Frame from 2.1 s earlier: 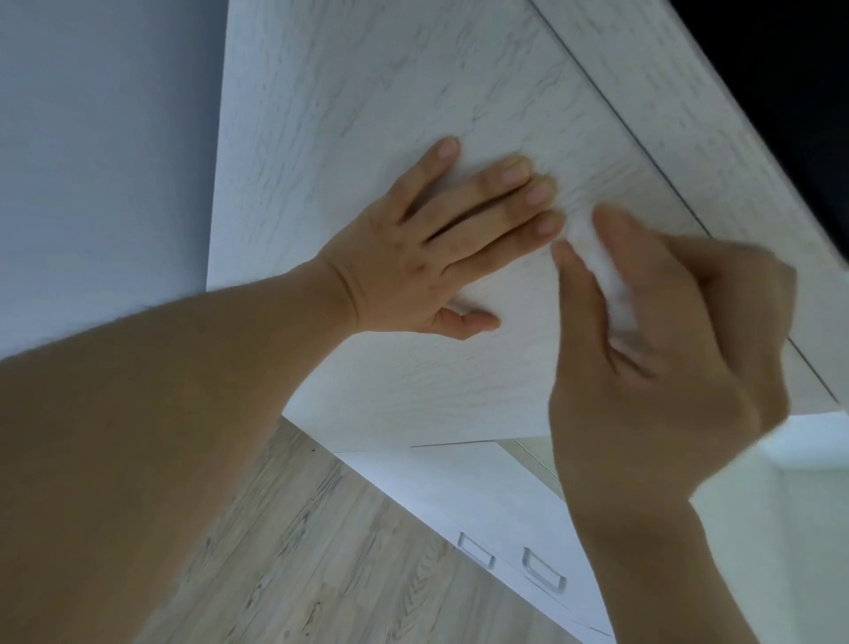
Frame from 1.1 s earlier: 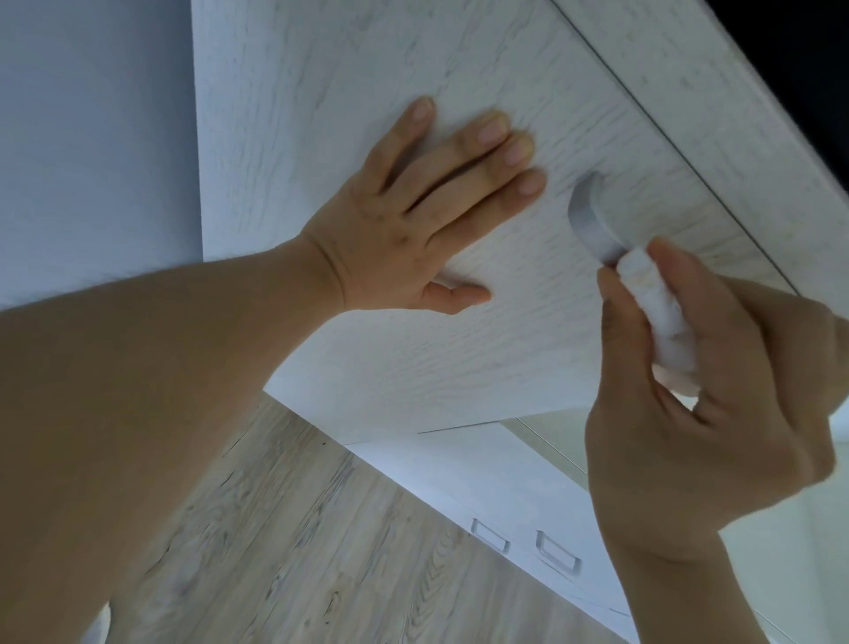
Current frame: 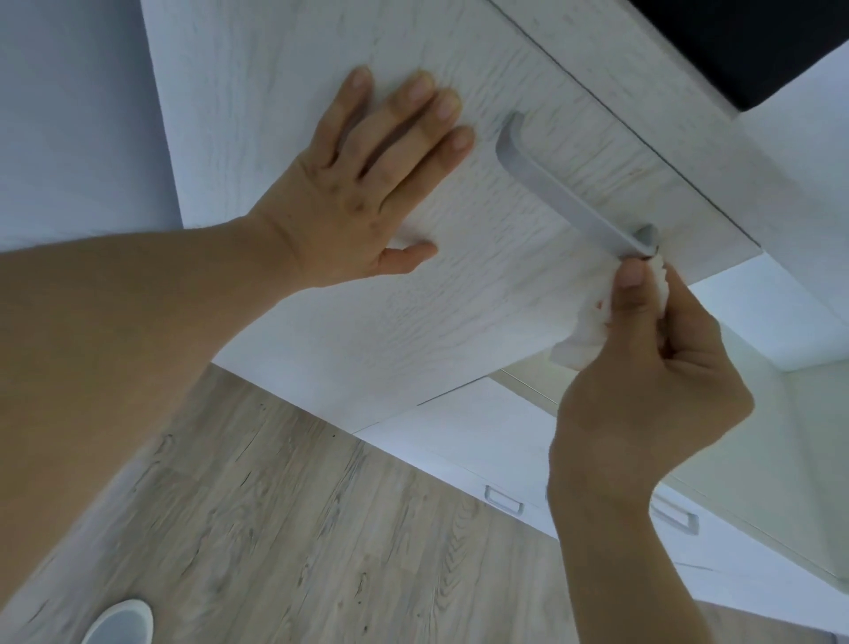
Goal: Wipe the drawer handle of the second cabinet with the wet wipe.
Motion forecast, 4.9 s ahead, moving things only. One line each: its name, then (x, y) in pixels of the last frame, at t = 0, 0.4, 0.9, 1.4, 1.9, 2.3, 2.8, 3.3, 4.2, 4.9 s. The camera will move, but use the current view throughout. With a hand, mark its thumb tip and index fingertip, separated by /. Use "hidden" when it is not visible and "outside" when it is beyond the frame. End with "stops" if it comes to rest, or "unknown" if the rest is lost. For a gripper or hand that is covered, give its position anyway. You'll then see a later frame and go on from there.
crumpled white wet wipe: (600, 316) (637, 84) hidden hidden hidden hidden hidden hidden hidden hidden
left hand: (436, 218)/(451, 106) (367, 241)/(425, 107) unknown
right hand: (642, 268)/(650, 256) (600, 57)/(638, 19) unknown

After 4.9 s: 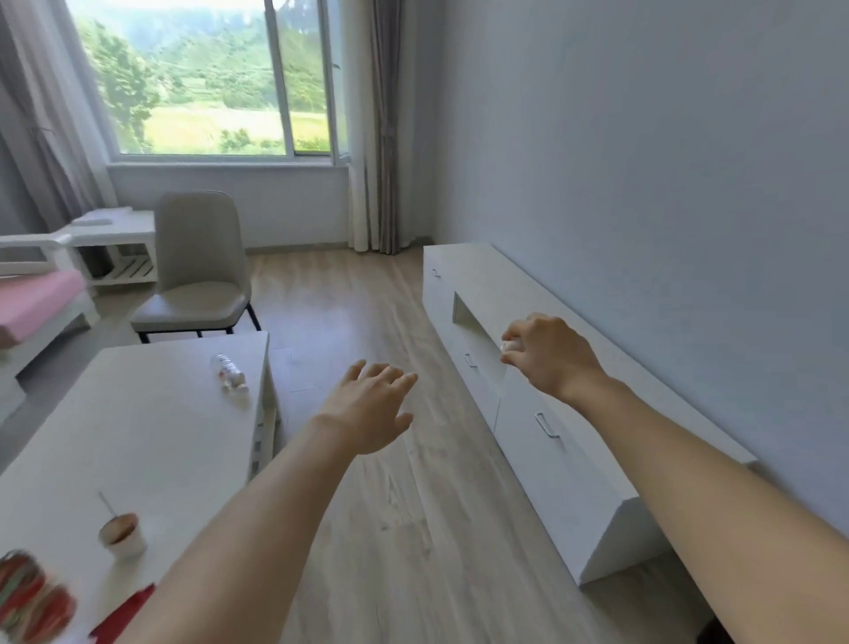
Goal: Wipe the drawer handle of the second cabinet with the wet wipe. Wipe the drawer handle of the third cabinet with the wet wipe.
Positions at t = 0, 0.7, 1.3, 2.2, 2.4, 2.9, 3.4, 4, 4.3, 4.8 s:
crumpled white wet wipe: (512, 347) (564, 322) (562, 362) (549, 430) (553, 438) stops
left hand: (415, 406)/(418, 362) (507, 324)/(518, 315) (516, 362)/(529, 361) (534, 423)/(542, 407) (540, 428)/(540, 407) stops
right hand: (505, 342)/(505, 340) (562, 321)/(563, 323) (561, 360)/(562, 361) (546, 425)/(549, 422) (551, 435)/(553, 431) (555, 441)/(559, 437) stops

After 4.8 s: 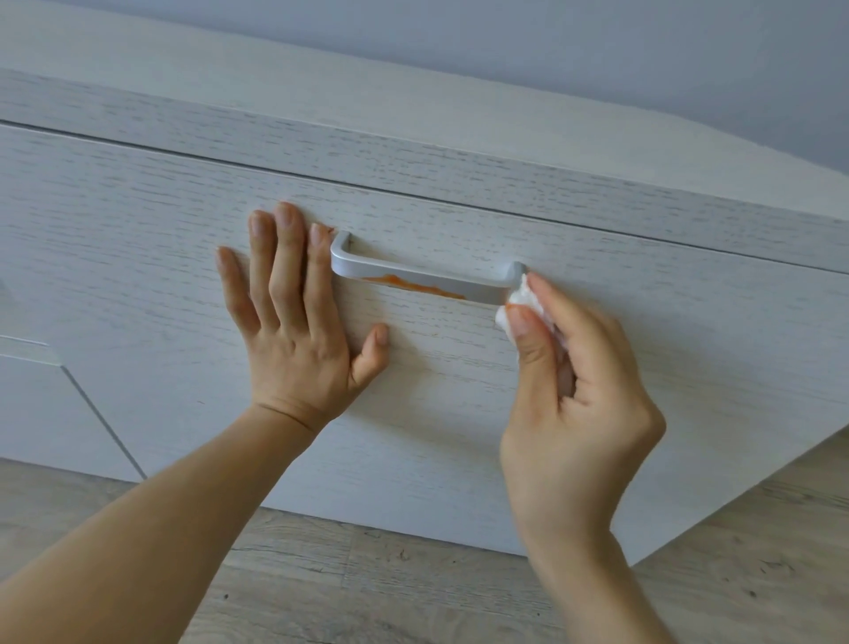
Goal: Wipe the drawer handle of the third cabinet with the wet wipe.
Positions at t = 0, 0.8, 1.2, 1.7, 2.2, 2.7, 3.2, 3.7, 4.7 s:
crumpled white wet wipe: (528, 305) (509, 300) (454, 327) (466, 320) (521, 324) (523, 311) (446, 284) (482, 287) (416, 284)
left hand: (389, 304)/(311, 212) (386, 304)/(315, 215) (374, 293)/(310, 216) (367, 292)/(313, 217) (370, 290)/(313, 214) (369, 290)/(311, 214) (368, 291)/(313, 217) (362, 292)/(311, 219) (358, 303)/(317, 226)
right hand: (535, 299)/(544, 267) (531, 288)/(528, 271) (489, 302)/(489, 278) (501, 286)/(498, 272) (468, 309)/(512, 266) (509, 296)/(535, 265) (466, 280)/(470, 262) (477, 282)/(497, 248) (429, 272)/(424, 261)

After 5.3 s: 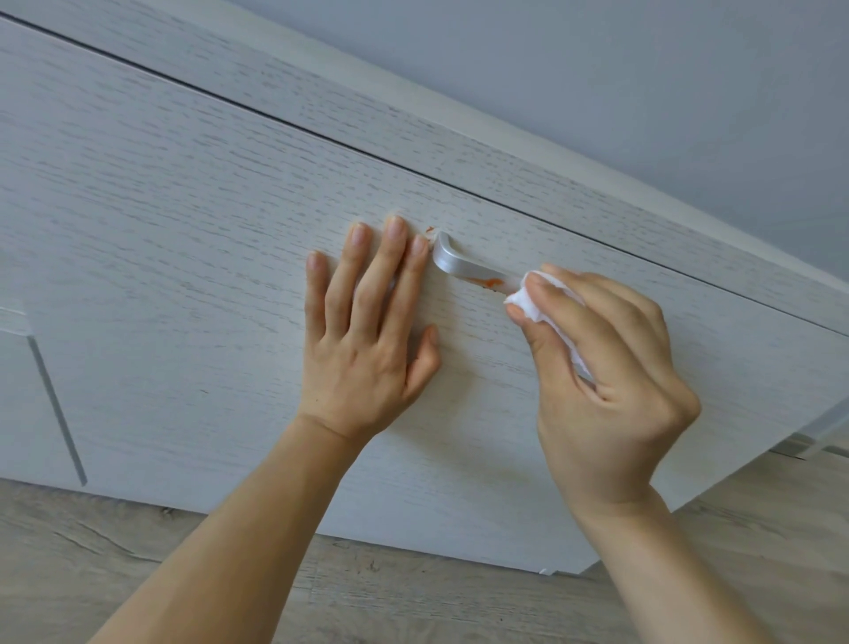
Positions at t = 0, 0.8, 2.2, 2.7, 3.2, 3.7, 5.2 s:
crumpled white wet wipe: (533, 305) (505, 293) (504, 290) (480, 282) (445, 244) (405, 293) (575, 302)
left hand: (427, 308)/(407, 229) (396, 309)/(376, 231) (399, 318)/(377, 236) (397, 318)/(378, 238) (400, 318)/(379, 236) (397, 317)/(381, 238) (367, 347)/(356, 259)
right hand: (534, 292)/(543, 278) (507, 280)/(514, 267) (467, 247)/(469, 245) (450, 237)/(452, 241) (423, 218)/(428, 210) (424, 272)/(414, 288) (551, 287)/(547, 268)

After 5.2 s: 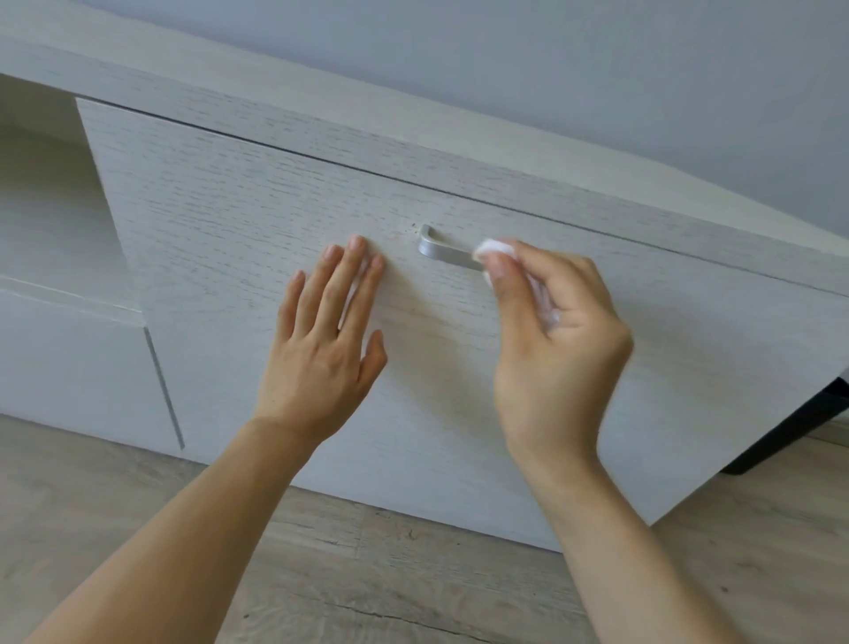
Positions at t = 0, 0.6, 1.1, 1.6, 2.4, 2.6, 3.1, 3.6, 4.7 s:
crumpled white wet wipe: (517, 270) (225, 292) outside outside outside outside outside outside outside
left hand: (376, 324)/(364, 253) (158, 362)/(152, 280) outside outside outside outside outside outside outside
right hand: (496, 258)/(492, 244) (192, 296)/(199, 268) outside outside outside outside outside outside outside

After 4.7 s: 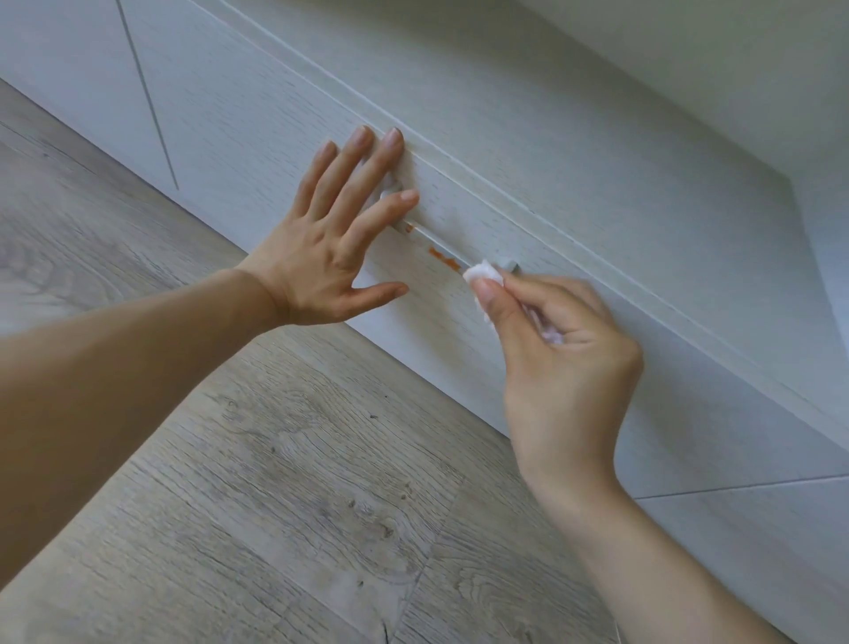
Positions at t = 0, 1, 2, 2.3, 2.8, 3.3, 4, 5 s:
crumpled white wet wipe: (494, 284) (460, 259) (476, 267) (453, 258) (467, 265) (441, 252) (438, 250) (430, 239)
left hand: (411, 272)/(420, 169) (412, 269)/(414, 174) (410, 267)/(415, 173) (401, 265)/(416, 174) (395, 257)/(398, 157) (411, 247)/(401, 157) stops
right hand: (481, 278)/(485, 261) (480, 260)/(473, 251) (480, 265)/(482, 247) (460, 248)/(461, 242) (473, 265)/(475, 249) (453, 243)/(452, 234) (449, 248)/(453, 226) (436, 248)/(453, 212)

